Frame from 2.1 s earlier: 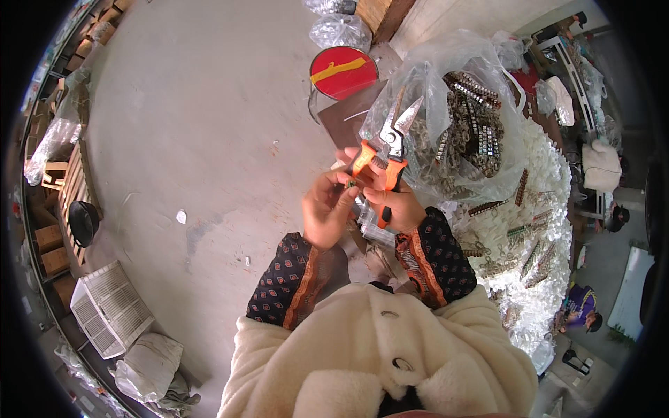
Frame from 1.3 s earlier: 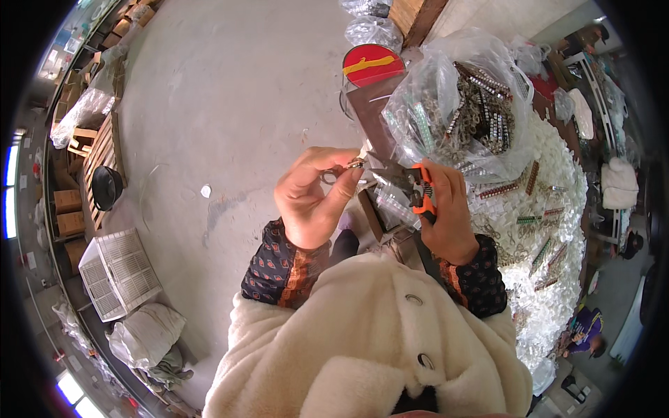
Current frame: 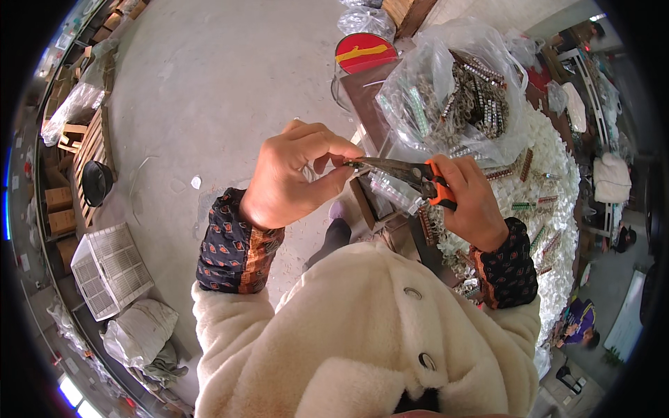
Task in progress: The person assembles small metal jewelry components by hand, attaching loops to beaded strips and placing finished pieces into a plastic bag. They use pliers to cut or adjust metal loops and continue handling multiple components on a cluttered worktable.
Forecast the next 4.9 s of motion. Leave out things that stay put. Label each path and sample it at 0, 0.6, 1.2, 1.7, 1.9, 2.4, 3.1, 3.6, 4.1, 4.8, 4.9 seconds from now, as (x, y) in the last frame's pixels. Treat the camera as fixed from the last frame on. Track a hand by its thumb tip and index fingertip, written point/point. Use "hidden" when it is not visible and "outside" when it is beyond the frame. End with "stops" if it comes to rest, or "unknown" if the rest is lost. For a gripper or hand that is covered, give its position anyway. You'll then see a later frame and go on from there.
orange-handled snips: (416, 176) (419, 195) (424, 202) (394, 201) (394, 196) (395, 201) (384, 183) (379, 174) (368, 162) (403, 187) (407, 185)
small green metal piece with cord loop: (353, 164) (358, 175) (329, 186) (329, 198) (328, 198) (327, 200) (319, 173) (320, 171) (308, 170) (337, 180) (343, 178)
left hand: (340, 173)/(354, 155) (351, 183)/(372, 155) (319, 193)/(344, 143) (316, 204)/(340, 164) (317, 203)/(341, 165) (320, 204)/(345, 168) (327, 193)/(316, 185) (316, 181)/(316, 177) (309, 175)/(304, 176) (336, 185)/(326, 183) (338, 181)/(333, 181)
right hand: (449, 195)/(437, 156) (433, 213)/(423, 188) (432, 228)/(419, 198) (425, 220)/(406, 180) (430, 215)/(407, 177) (433, 211)/(412, 179) (411, 205)/(397, 167) (414, 193)/(393, 164) (410, 181)/(389, 152) (431, 200)/(421, 164) (434, 198)/(425, 163)

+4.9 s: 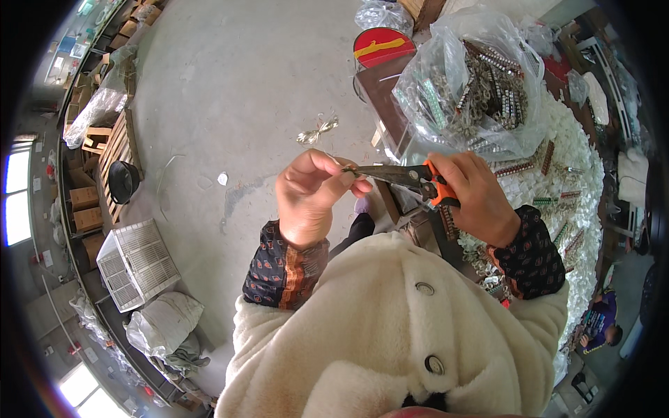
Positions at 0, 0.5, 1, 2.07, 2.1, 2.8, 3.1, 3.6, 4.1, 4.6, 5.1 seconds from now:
orange-handled snips: (416, 178) (421, 191) (441, 168) (385, 127) (385, 123) (387, 96) (388, 93) (391, 108) stops
small green metal piece with cord loop: (349, 170) (359, 180) (359, 156) (340, 152) (338, 152) (321, 164) (324, 165) (436, 214) hidden hidden hidden
left hand: (345, 173)/(339, 173) (351, 184)/(345, 180) (351, 157)/(352, 158) (329, 153)/(333, 153) (329, 155)/(333, 156) (314, 164)/(316, 166) (319, 165)/(320, 167) (428, 216)/(430, 212) (479, 301)/(478, 297) (486, 307)/(490, 303) (484, 303)/(490, 297)
right hand: (447, 191)/(435, 155) (451, 206)/(434, 173) (457, 191)/(450, 156) (378, 142)/(382, 122) (377, 139)/(385, 117) (384, 114)/(404, 94) (387, 119)/(397, 97) (445, 217)/(443, 206) (493, 309)/(490, 306) (488, 314)/(490, 312) (476, 321)/(479, 320)

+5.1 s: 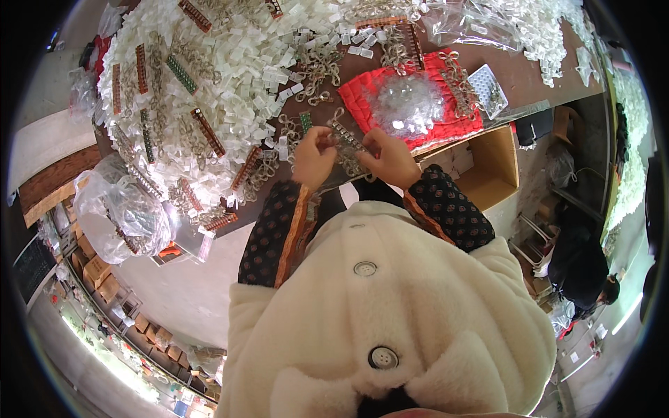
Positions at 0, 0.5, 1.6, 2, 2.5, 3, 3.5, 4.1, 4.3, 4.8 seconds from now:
green beaded strip with loops: (346, 137) (312, 127) (325, 136) (329, 144) (317, 135) (303, 128) (313, 106) (297, 70) (304, 67) (308, 62)
left hand: (330, 146)/(326, 130) (318, 133)/(306, 122) (331, 136)/(326, 119) (333, 151)/(331, 136) (318, 141)/(313, 124) (307, 134)/(303, 113) (319, 113)/(314, 94) (304, 72)/(300, 59) (308, 73)/(305, 58) (312, 65)/(308, 54)
right hand: (362, 158)/(367, 146) (331, 166)/(331, 148) (337, 127)/(342, 120) (345, 138)/(347, 131) (345, 128)/(348, 122) (359, 142)/(357, 131) (332, 107)/(338, 102) (314, 72)/(325, 71) (313, 71)/(314, 67) (316, 63)/(325, 64)

